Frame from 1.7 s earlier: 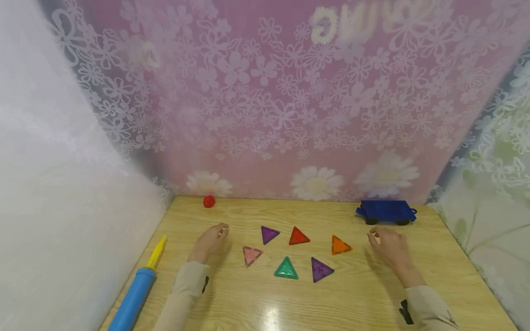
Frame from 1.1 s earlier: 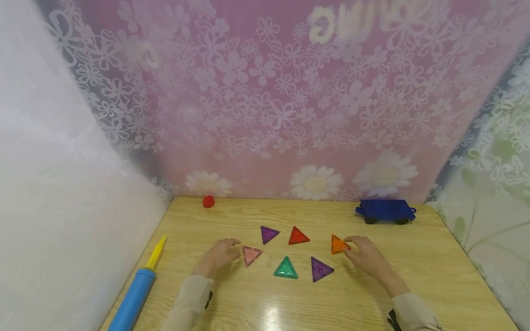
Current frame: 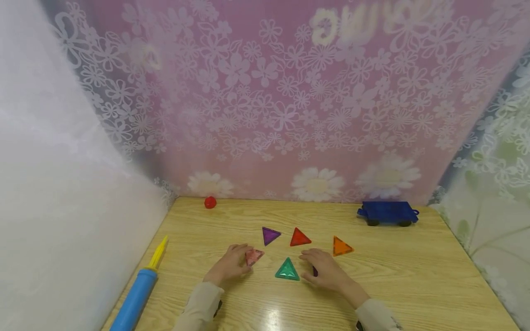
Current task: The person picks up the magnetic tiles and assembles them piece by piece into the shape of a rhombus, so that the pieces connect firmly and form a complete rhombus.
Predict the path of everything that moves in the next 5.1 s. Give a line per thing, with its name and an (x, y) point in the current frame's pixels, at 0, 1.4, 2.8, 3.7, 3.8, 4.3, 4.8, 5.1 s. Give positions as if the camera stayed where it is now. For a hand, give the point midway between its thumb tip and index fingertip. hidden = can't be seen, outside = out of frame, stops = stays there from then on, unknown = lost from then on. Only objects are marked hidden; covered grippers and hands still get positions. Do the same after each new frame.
pink triangular magnetic tile: (254, 256) (254, 258) (261, 276) (260, 275) (259, 276) (262, 275) (269, 276) (270, 276)
green triangular magnetic tile: (287, 271) (287, 272) (290, 287) (290, 286) (290, 286) (289, 284) stops
left hand: (258, 258) (257, 259) (265, 278) (264, 275) (265, 275) (270, 276) (278, 275) (279, 276)
right hand: (306, 265) (294, 271) (298, 285) (294, 281) (294, 281) (292, 278) stops

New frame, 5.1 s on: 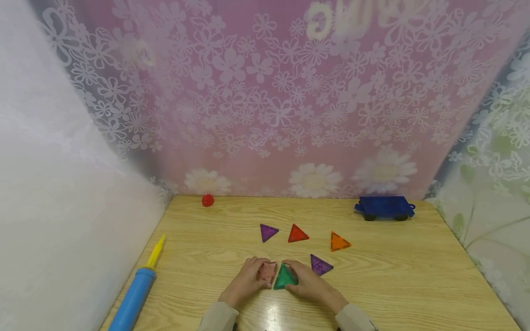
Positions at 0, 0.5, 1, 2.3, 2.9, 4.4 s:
right hand: (289, 273) (288, 273) (287, 278) (284, 271) (280, 250) (275, 250)

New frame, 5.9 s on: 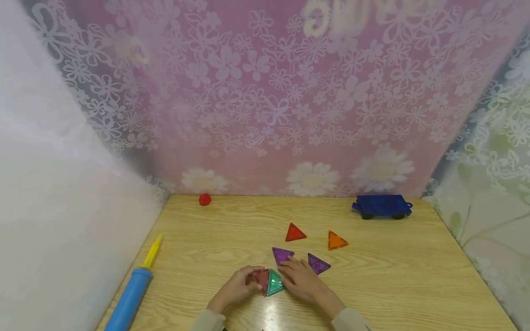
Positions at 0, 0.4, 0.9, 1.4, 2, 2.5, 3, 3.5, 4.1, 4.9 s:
plain purple triangular magnetic tile: (282, 255) (284, 257) (283, 257) (283, 257) (286, 260) (288, 260) (287, 261) (285, 267) (283, 267) (281, 270)
right hand: (285, 272) (289, 273) (288, 256) (288, 259) (289, 262) (292, 263) (293, 260) (293, 267) (289, 261) (284, 268)

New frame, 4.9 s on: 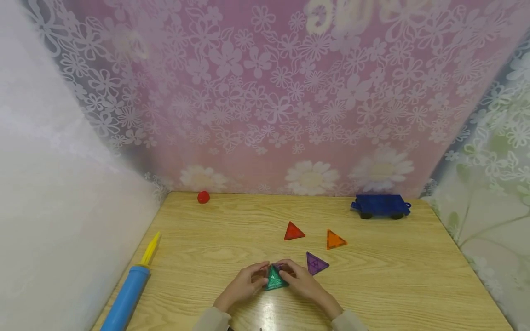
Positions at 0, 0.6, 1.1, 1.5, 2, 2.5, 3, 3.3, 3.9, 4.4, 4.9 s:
pink triangular magnetic tile: (267, 274) (269, 273) (269, 273) (267, 274) (266, 273) (261, 270) (256, 266) stops
green triangular magnetic tile: (276, 279) (275, 282) (275, 281) (274, 278) (273, 277) (269, 272) (264, 268) (262, 266) stops
plain purple triangular magnetic tile: (280, 268) (278, 271) (276, 270) (275, 270) (276, 270) (271, 265) (266, 261) (264, 259) stops
purple star-patterned triangular tile: (315, 264) (315, 264) (315, 264) (315, 264) (315, 264) (315, 264) (315, 263) (314, 264) (314, 264) (305, 268) (298, 272)
left hand: (274, 270) (277, 271) (278, 272) (277, 271) (273, 271) (270, 267) (265, 264) (263, 262) stops
right hand: (282, 267) (280, 268) (280, 268) (282, 269) (286, 269) (298, 264) (312, 260) (319, 260) (319, 264) (312, 268) (305, 272)

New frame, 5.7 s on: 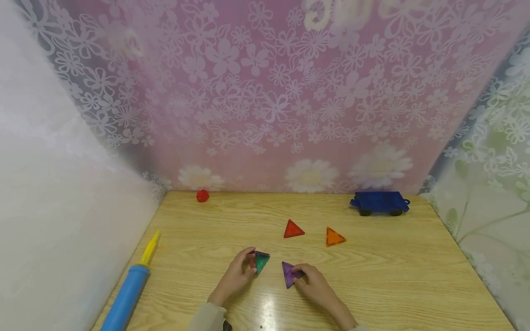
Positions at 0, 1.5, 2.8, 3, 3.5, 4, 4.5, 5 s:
red triangular magnetic tile: (292, 230) (293, 230) (298, 240) (300, 244) (306, 253) (311, 260) (317, 265) (318, 266)
left hand: (261, 257) (294, 280) (290, 281) (289, 281) (288, 281) (288, 280) (288, 281) (291, 275)
right hand: (298, 274) (301, 244) (306, 249) (309, 252) (315, 258) (320, 264) (326, 269) (329, 263)

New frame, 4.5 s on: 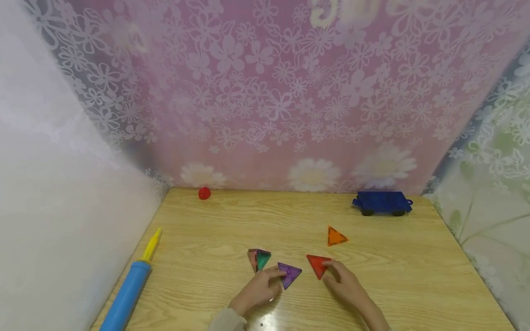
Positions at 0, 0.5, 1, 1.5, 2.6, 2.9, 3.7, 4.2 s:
red triangular magnetic tile: (318, 265) (319, 265) (319, 265) (318, 266) (316, 266) (311, 266) (306, 266) (306, 269)
left hand: (289, 279) (292, 274) (289, 271) (291, 273) (293, 267) stops
right hand: (327, 268) (330, 263) (328, 265) (326, 266) (325, 266) (321, 267) (313, 267) (311, 271)

